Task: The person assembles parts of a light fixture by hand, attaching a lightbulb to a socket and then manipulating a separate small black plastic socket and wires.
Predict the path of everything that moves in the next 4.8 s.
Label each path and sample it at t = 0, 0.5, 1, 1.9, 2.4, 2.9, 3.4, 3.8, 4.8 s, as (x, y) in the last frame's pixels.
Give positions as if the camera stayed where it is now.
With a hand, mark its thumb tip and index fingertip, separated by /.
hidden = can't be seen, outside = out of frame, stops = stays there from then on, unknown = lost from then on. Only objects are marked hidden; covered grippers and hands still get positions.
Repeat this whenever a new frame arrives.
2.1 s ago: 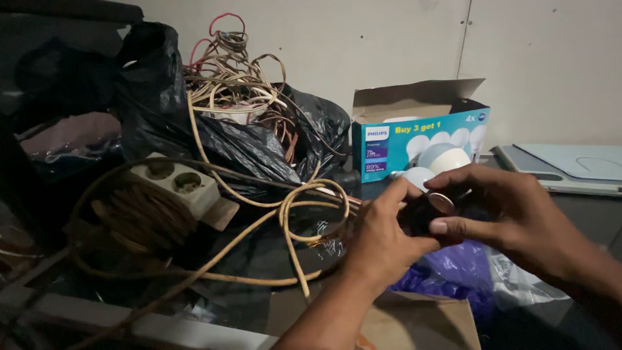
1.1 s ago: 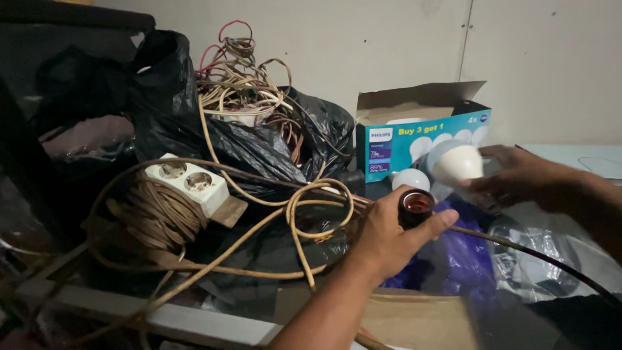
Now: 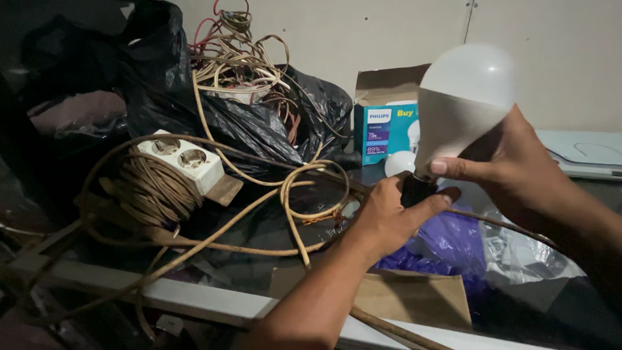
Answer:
large white light bulb: (464, 105) (462, 112) (463, 103) (471, 106) (443, 102) (436, 85) (426, 65) (435, 19) (463, 124)
black bulb socket with cord: (417, 190) (415, 187) (416, 187) (420, 188) (404, 179) (398, 189) (401, 209) (400, 166) (387, 192)
left hand: (449, 200)/(437, 194) (445, 198)/(430, 185) (443, 203)/(434, 202) (444, 206)/(434, 208) (430, 190)/(420, 196) (427, 196)/(415, 181) (432, 205)/(413, 182) (427, 170)/(411, 162) (398, 204)/(390, 186)
right hand: (434, 169)/(456, 98) (437, 169)/(433, 148) (445, 173)/(441, 146) (513, 118)/(448, 75) (468, 112)/(425, 64) (462, 122)/(420, 62) (437, 122)/(416, 95) (452, 62)/(423, 70) (475, 178)/(466, 139)

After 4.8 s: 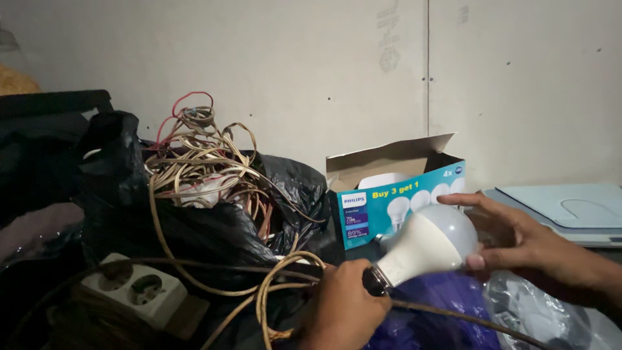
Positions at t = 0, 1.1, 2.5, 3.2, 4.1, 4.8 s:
large white light bulb: (431, 243) (452, 257) (434, 237) (342, 169) (388, 214) (447, 246)
black bulb socket with cord: (374, 282) (380, 287) (371, 281) (356, 243) (363, 275) (401, 283)
left hand: (387, 296)/(376, 274) (396, 297)/(381, 282) (394, 289)/(376, 276) (355, 225)/(366, 230) (385, 279)/(364, 274) (430, 311)/(402, 272)
right hand: (464, 261)/(448, 209) (475, 223)/(466, 217) (459, 247)/(437, 201) (490, 185)/(444, 199) (442, 227)/(438, 222) (454, 212)/(450, 231)

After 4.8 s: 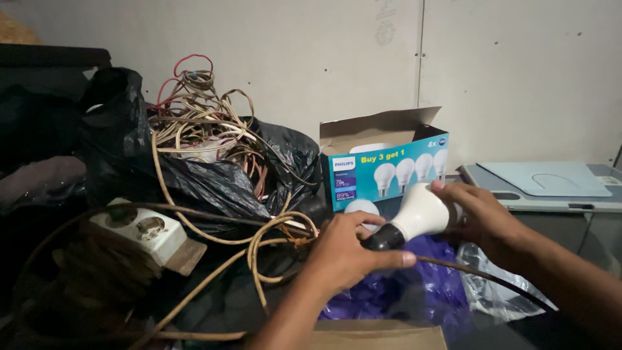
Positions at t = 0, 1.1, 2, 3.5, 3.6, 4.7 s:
large white light bulb: (428, 211) (446, 204) (444, 214) (428, 214) stops
small white light bulb: (361, 211) (361, 211) (361, 211) (382, 182) (398, 181) (377, 223)
black bulb socket with cord: (383, 240) (403, 231) (405, 240) stops
black bulb socket with cord: hidden hidden (313, 191) (343, 192) (340, 193) (358, 210)
left hand: (407, 264)/(385, 233) (377, 256)/(362, 269) (331, 191)/(324, 183) (352, 204)/(334, 182) (354, 205)/(337, 184) (375, 221)/(366, 191)
right hand: (436, 181)/(432, 201) (445, 189)/(445, 182) (445, 184)/(445, 186) (417, 156)/(413, 141) (432, 147)/(418, 143) (416, 182)/(402, 161)

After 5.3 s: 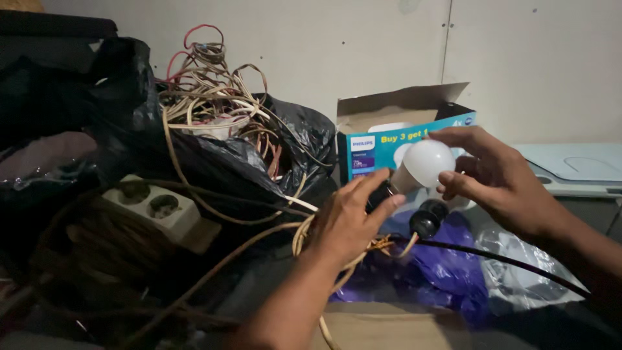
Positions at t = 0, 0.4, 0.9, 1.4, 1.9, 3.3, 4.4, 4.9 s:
small white light bulb: (423, 165) (430, 184) (427, 178) (421, 166) (432, 176) (412, 160) (419, 170) (417, 166)
black bulb socket with cord: (381, 195) (386, 213) (380, 202) (381, 201) (383, 200) (375, 195) stops
left hand: (403, 199)/(387, 171) (410, 213)/(395, 195) (403, 206)/(390, 180) (402, 200)/(386, 181) (402, 204)/(388, 181) (397, 199)/(381, 180) (398, 201)/(380, 174) (398, 199)/(379, 173)
right hand: (438, 175)/(430, 140) (439, 183)/(443, 167) (440, 188)/(435, 152) (441, 186)/(424, 143) (427, 172)/(444, 161) (433, 173)/(415, 138) (430, 163)/(424, 138) (438, 180)/(423, 140)

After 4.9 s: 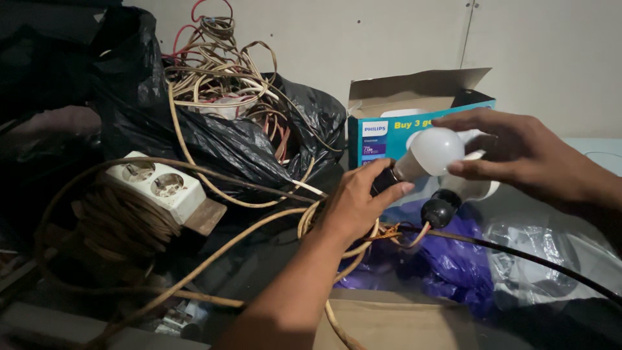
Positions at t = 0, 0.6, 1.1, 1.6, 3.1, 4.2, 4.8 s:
small white light bulb: (431, 154) (434, 156) (430, 156) (430, 156) (432, 158) (427, 156) (421, 165)
left hand: (409, 188)/(390, 161) (407, 189)/(392, 161) (408, 188)/(391, 162) (408, 190)/(390, 162) (408, 191)/(392, 165) (407, 191)/(386, 161) (368, 146)/(365, 134)
right hand: (452, 169)/(438, 127) (444, 171)/(429, 131) (449, 149)/(451, 119) (467, 118)/(459, 122) (455, 134)/(459, 124) (514, 90)/(497, 81) (618, 96)/(520, 98)

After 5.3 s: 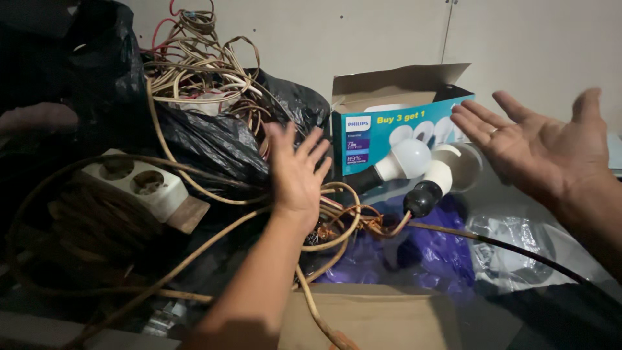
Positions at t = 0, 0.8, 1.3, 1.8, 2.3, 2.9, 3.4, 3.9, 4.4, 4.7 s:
large white light bulb: (454, 168) (454, 168) (454, 168) (454, 168) (451, 172) (453, 149) (457, 151) (451, 152) (453, 149) (449, 154)
small white light bulb: (405, 160) (412, 151) (407, 152) (410, 155) (386, 177) (385, 170) stops
black bulb socket with cord: (422, 198) (422, 198) (422, 198) (422, 198) (419, 200) (400, 189) (400, 201) stops
black bulb socket with cord: (363, 180) (371, 172) (367, 172) (366, 174) (357, 185) (350, 182) stops
left hand: (277, 130)/(298, 120) (383, 184)/(378, 153) (388, 181)/(376, 150) (386, 187)/(375, 150) (368, 194)/(361, 175) (417, 207)/(395, 187) (420, 213)/(397, 207) (422, 207)/(395, 204) stops
right hand: (607, 96)/(499, 93) (404, 142)/(414, 139) (429, 156)/(419, 108) (426, 128)/(435, 133) (443, 155)/(465, 161) (465, 136)/(444, 120) (473, 126)/(441, 129) (471, 126)/(441, 123) (471, 124)/(438, 107) (462, 113)/(447, 133)

